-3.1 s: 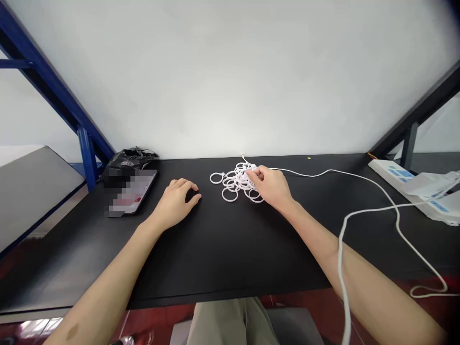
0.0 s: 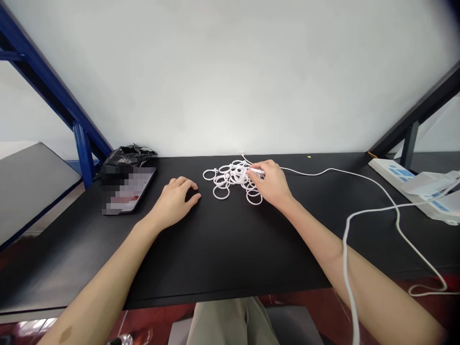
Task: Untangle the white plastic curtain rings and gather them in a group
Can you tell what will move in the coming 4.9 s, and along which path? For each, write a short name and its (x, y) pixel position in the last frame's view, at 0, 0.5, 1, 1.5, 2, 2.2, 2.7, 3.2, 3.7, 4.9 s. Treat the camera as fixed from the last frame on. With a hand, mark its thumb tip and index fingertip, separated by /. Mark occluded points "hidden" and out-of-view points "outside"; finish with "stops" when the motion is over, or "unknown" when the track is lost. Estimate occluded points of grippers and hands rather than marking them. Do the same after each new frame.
left hand: (199, 194)/(197, 191) (199, 194)/(197, 192) (199, 194)/(197, 191) (199, 194)/(196, 192) (200, 194)/(197, 191) (199, 194)/(197, 192) (218, 195)/(217, 188) (218, 196)/(215, 196) (215, 194)/(217, 194) (217, 195)/(221, 196)
right hand: (249, 171)/(249, 169) (251, 168)/(252, 167) (236, 185)/(245, 166) (244, 170)/(246, 162) (242, 185)/(241, 185) (246, 172)/(244, 171) (233, 179)/(232, 183) (229, 179)/(229, 187) (223, 198)/(221, 182) (225, 200)/(227, 192)

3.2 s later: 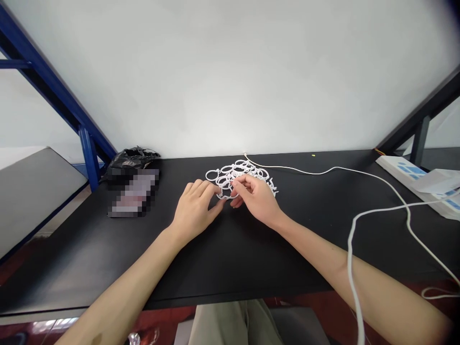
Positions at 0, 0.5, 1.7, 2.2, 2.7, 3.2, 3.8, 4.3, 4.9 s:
white plastic curtain ring: (228, 193) (230, 192) (232, 196) (233, 198) (218, 188) (196, 183) (180, 186) (179, 187) (176, 188)
left hand: (222, 197)/(218, 197) (219, 196)/(220, 195) (220, 196)/(224, 197) (219, 198)/(224, 200) (213, 188)/(212, 189) (193, 174)/(190, 175) (184, 178)/(182, 182) (203, 183)/(203, 182) (221, 193)/(220, 199)
right hand: (232, 180)/(232, 188) (227, 199)/(224, 183) (228, 201)/(230, 193) (230, 202)/(229, 198) (227, 191)/(230, 179) (241, 185)/(242, 183) (244, 184)/(243, 185) (241, 182)/(238, 183) (231, 188)/(229, 190)

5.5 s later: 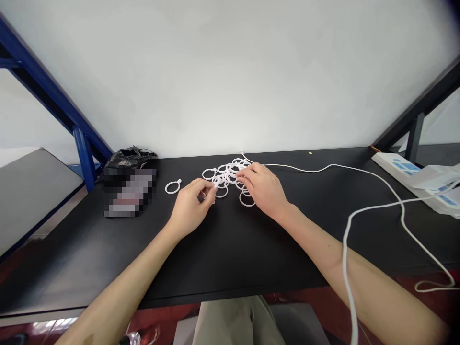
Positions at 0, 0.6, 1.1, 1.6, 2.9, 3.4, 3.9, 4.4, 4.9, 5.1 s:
white plastic curtain ring: (217, 183) (211, 187) (218, 191) (220, 193) (172, 195) stops
white plastic curtain ring: hidden hidden hidden (223, 203) (218, 205) (222, 208) (224, 196) (221, 198) (217, 193) (217, 194)
left hand: (216, 189)/(216, 193) (209, 184)/(210, 185) (214, 189)/(219, 184) (223, 199)/(224, 182) (213, 195)/(225, 192) (209, 191)/(205, 195) (225, 204)/(224, 191) (226, 203)/(225, 192) (223, 200)/(220, 187) (223, 200)/(219, 187)
right hand: (240, 177)/(237, 177) (224, 193)/(221, 179) (223, 194)/(221, 192) (227, 187)/(226, 191) (229, 201)/(224, 201) (229, 199)/(225, 201) (227, 183)/(235, 197) (224, 190)/(230, 196) (229, 191)/(223, 190) (229, 190)/(223, 190)

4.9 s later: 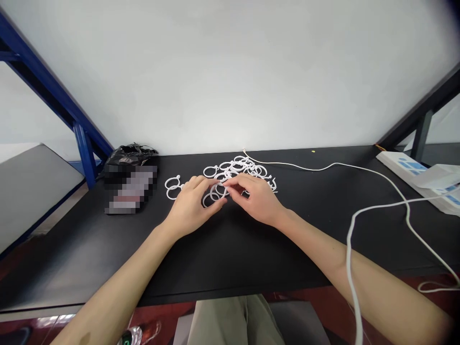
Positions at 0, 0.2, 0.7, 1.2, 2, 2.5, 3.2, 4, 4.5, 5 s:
white plastic curtain ring: (218, 192) (218, 192) (182, 178) (178, 184) stops
white plastic curtain ring: (211, 200) (211, 200) (211, 200) (215, 198) (217, 196) (215, 193) (186, 181) stops
left hand: (224, 198)/(221, 185) (224, 199)/(220, 185) (188, 182)/(182, 169) (221, 205)/(220, 188) (222, 205)/(222, 189) (219, 199)/(220, 184) (214, 190)/(213, 191) (217, 194)/(224, 196) (220, 197)/(219, 177) (221, 197)/(219, 181)
right hand: (230, 189)/(224, 189) (230, 188)/(224, 189) (218, 208)/(217, 198) (227, 196)/(218, 194) (229, 189)/(221, 190) (228, 191)/(220, 183) (222, 199)/(220, 201) (224, 188)/(221, 188) (228, 189)/(221, 186) (229, 188)/(221, 187)

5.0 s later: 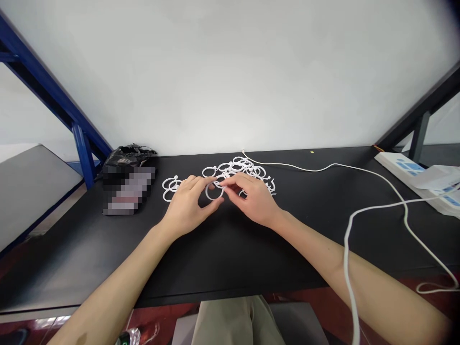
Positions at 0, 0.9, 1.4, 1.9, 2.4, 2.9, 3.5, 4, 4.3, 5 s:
white plastic curtain ring: (214, 191) (205, 183) hidden hidden hidden hidden hidden hidden hidden hidden
white plastic curtain ring: hidden (221, 181) (222, 180) (219, 183) (216, 185) (219, 190) (216, 188) (216, 187) (216, 187) (182, 179)
left hand: (220, 197)/(218, 181) (210, 186)/(209, 172) (207, 189)/(206, 179) (214, 191)/(214, 183) (210, 189)/(212, 191) (216, 191)/(213, 194) (211, 185)/(212, 190) (224, 203)/(219, 182) (222, 200)/(219, 184) (190, 182)/(182, 172)
right hand: (228, 189)/(220, 187) (228, 189)/(221, 179) (230, 189)/(223, 180) (226, 192)/(223, 192) (228, 183)/(226, 173) (223, 185)/(227, 191) (225, 194)/(213, 189) (228, 187)/(221, 186) (228, 186)/(221, 187) (223, 197)/(217, 191)

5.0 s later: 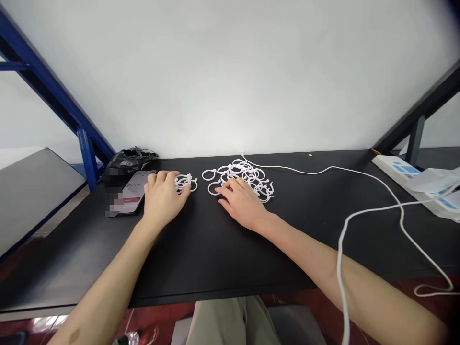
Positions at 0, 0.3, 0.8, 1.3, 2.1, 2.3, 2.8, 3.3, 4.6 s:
white plastic curtain ring: (215, 189) (212, 198) (217, 186) (217, 192) (214, 195) (209, 191) hidden hidden hidden
white plastic curtain ring: (208, 174) (208, 174) (208, 174) (208, 174) (208, 174) (208, 174) (208, 174) (220, 188) (216, 194)
left hand: (189, 185)/(181, 175) (205, 189)/(203, 186) (212, 193)/(208, 196) (218, 201)/(213, 199) (218, 202)/(218, 188) (214, 196)/(211, 183) (206, 188)/(205, 175) (215, 189)/(218, 195) (223, 198)/(222, 186)
right hand: (221, 199)/(216, 193) (219, 201)/(218, 204) (225, 187)/(226, 178) (225, 190)/(220, 186) (223, 190)/(220, 193) (224, 192)/(222, 180) (226, 190)/(224, 193) (229, 190)/(223, 183) (227, 191)/(220, 188)

